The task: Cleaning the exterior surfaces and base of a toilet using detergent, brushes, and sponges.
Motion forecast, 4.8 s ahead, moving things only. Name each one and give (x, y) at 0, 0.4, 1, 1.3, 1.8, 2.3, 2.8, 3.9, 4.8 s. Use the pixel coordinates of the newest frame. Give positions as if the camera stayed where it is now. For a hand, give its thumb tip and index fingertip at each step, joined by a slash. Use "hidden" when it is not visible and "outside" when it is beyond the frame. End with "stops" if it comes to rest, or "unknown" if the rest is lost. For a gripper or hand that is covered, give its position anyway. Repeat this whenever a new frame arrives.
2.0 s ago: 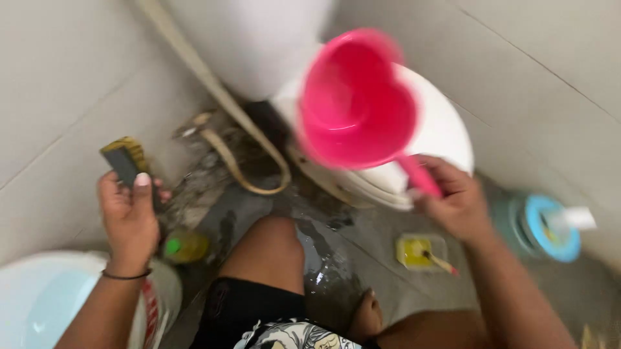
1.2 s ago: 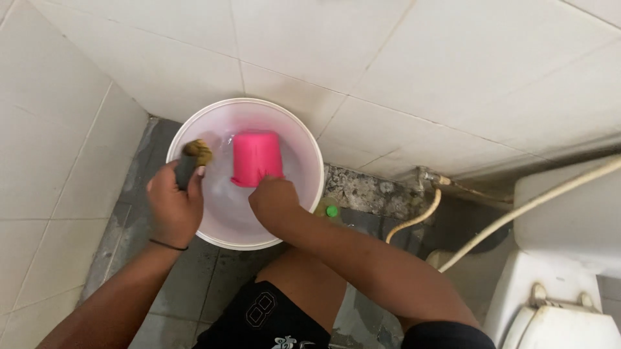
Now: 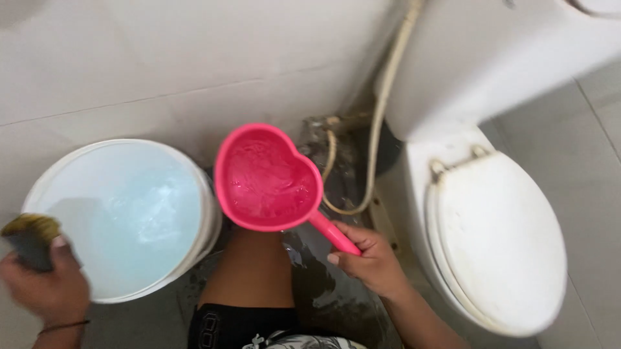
pink heart-shaped water dipper: (269, 179) (341, 263) (352, 282) (341, 287) (350, 294) stops
yellow-brown scouring sheet: (34, 240) (164, 203) (389, 307) (386, 300) (380, 289) (431, 284) (489, 288) (526, 227) (506, 234)
left hand: (63, 251)/(34, 248) (182, 222)/(172, 215) (388, 307)/(391, 294) (346, 292)/(341, 289) (384, 280)/(375, 275) (443, 265)/(431, 253) (502, 272)/(493, 270) (485, 227)/(489, 201) (475, 215)/(478, 184)
right hand: (332, 259)/(325, 226) (385, 318)/(379, 296) (394, 325)/(386, 309) (388, 327)/(381, 314) (395, 307)/(394, 289) (443, 289)/(452, 287) (481, 294)/(496, 279) (513, 218)/(534, 214) (496, 232)/(517, 219)

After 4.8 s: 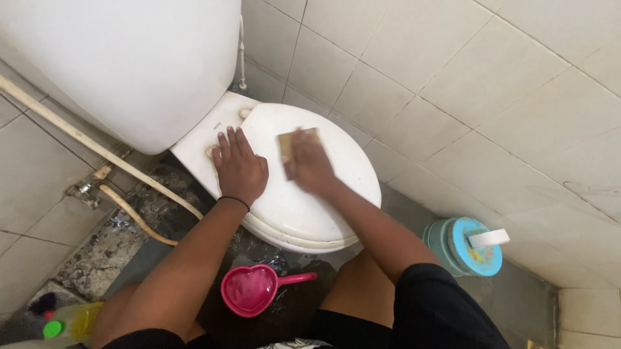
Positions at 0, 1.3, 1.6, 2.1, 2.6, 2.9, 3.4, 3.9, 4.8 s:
yellow-brown scouring sheet: (296, 147) (290, 123) (283, 144) (252, 129) (256, 127) (245, 158) (236, 150) (287, 227) (277, 221)
left hand: (254, 155)/(234, 128) (257, 154)/(233, 129) (255, 153)/(232, 129) (255, 145)/(221, 122) (249, 146)/(214, 126) (221, 151)/(197, 130) (176, 205)/(159, 182) (245, 135)/(249, 119) (246, 163)/(257, 130)
right hand: (284, 153)/(297, 129) (272, 123)/(287, 104) (271, 148)/(279, 123) (243, 144)/(238, 124) (249, 133)/(248, 116) (238, 162)/(235, 142) (225, 154)/(223, 137) (282, 240)/(280, 210) (256, 256)/(274, 205)

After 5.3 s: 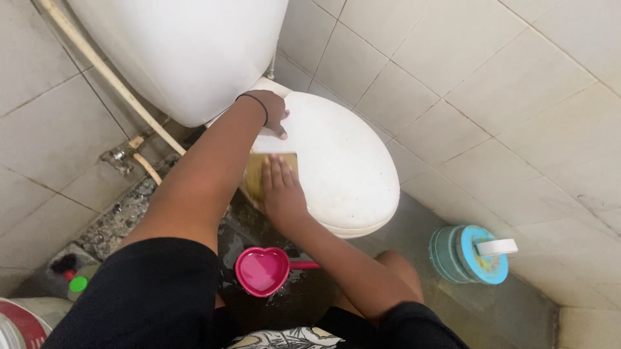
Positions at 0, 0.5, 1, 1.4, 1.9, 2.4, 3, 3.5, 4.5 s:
yellow-brown scouring sheet: (269, 175) (287, 203) (267, 151) (263, 176) (270, 157) (275, 175) (263, 147) (262, 152) (258, 148)
left hand: (283, 140)/(274, 121) (283, 133)/(280, 119) (281, 124)/(270, 118) (280, 127)/(281, 108) (286, 125)/(276, 117) (296, 126)/(282, 113) (277, 150)/(250, 133) (275, 150)/(258, 132) (278, 142)/(265, 128)
right hand: (258, 201)/(269, 160) (260, 219)/(281, 184) (232, 154)/(246, 124) (242, 197)/(256, 153) (242, 156)/(254, 132) (310, 145)/(315, 129) stops

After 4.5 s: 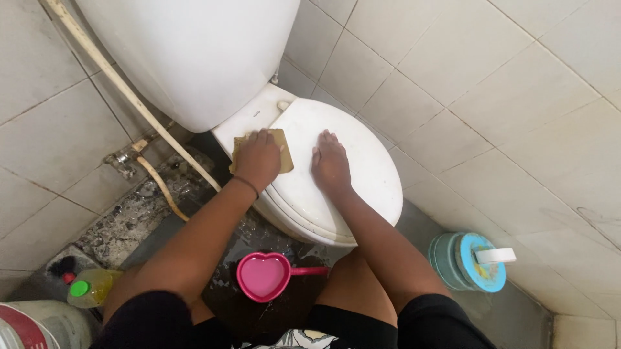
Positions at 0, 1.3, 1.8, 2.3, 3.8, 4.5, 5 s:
yellow-brown scouring sheet: (262, 153) (254, 160) (255, 170) (259, 161) (254, 172) (262, 182) (268, 187)
left hand: (282, 147)/(269, 133) (269, 155)/(253, 140) (273, 165)/(259, 150) (279, 154)/(260, 136) (273, 166)/(257, 150) (281, 178)/(267, 159) (293, 189)/(281, 168)

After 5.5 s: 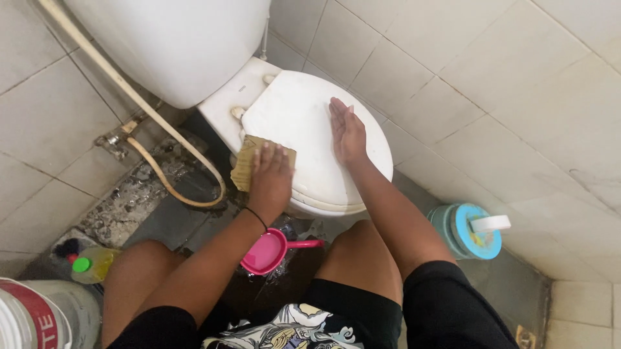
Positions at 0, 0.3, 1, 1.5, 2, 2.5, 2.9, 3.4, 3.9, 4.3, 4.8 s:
yellow-brown scouring sheet: (262, 164) (281, 173) (333, 185) (291, 184) (387, 152) (313, 175) (320, 172) (343, 169) (312, 197) (353, 204) (356, 201)
left hand: (295, 167)/(284, 148) (316, 182)/(310, 164) (302, 105)/(298, 87) (314, 119)/(293, 83) (315, 130)/(291, 85) stops
right hand: (351, 107)/(335, 100) (348, 107)/(332, 102) (305, 188)/(335, 157) (256, 192)/(297, 159) (374, 140)/(406, 134) (290, 165)/(324, 145) (316, 162)/(350, 140) (326, 170)/(346, 146) (281, 220)/(304, 180) (320, 218)/(356, 186) (358, 216)/(341, 194)

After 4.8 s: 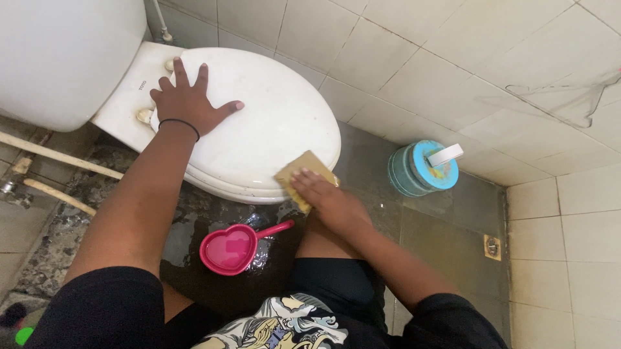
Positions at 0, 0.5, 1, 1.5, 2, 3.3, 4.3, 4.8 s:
yellow-brown scouring sheet: (306, 180) (272, 180) (272, 184) (314, 165) (331, 134) (244, 87) (289, 127) (278, 108)
left hand: (240, 109)/(200, 66) (239, 106)/(198, 63) (239, 108)/(199, 64) (240, 107)/(201, 65) (243, 110)/(203, 68) (197, 81)/(181, 56) (221, 99)/(192, 68) (223, 100)/(193, 70)
right hand: (312, 195)/(289, 177) (271, 202)/(253, 184) (269, 208)/(251, 195) (308, 180)/(307, 157) (298, 138)/(323, 114) (203, 113)/(223, 77) (257, 170)/(273, 126) (249, 132)/(262, 94)

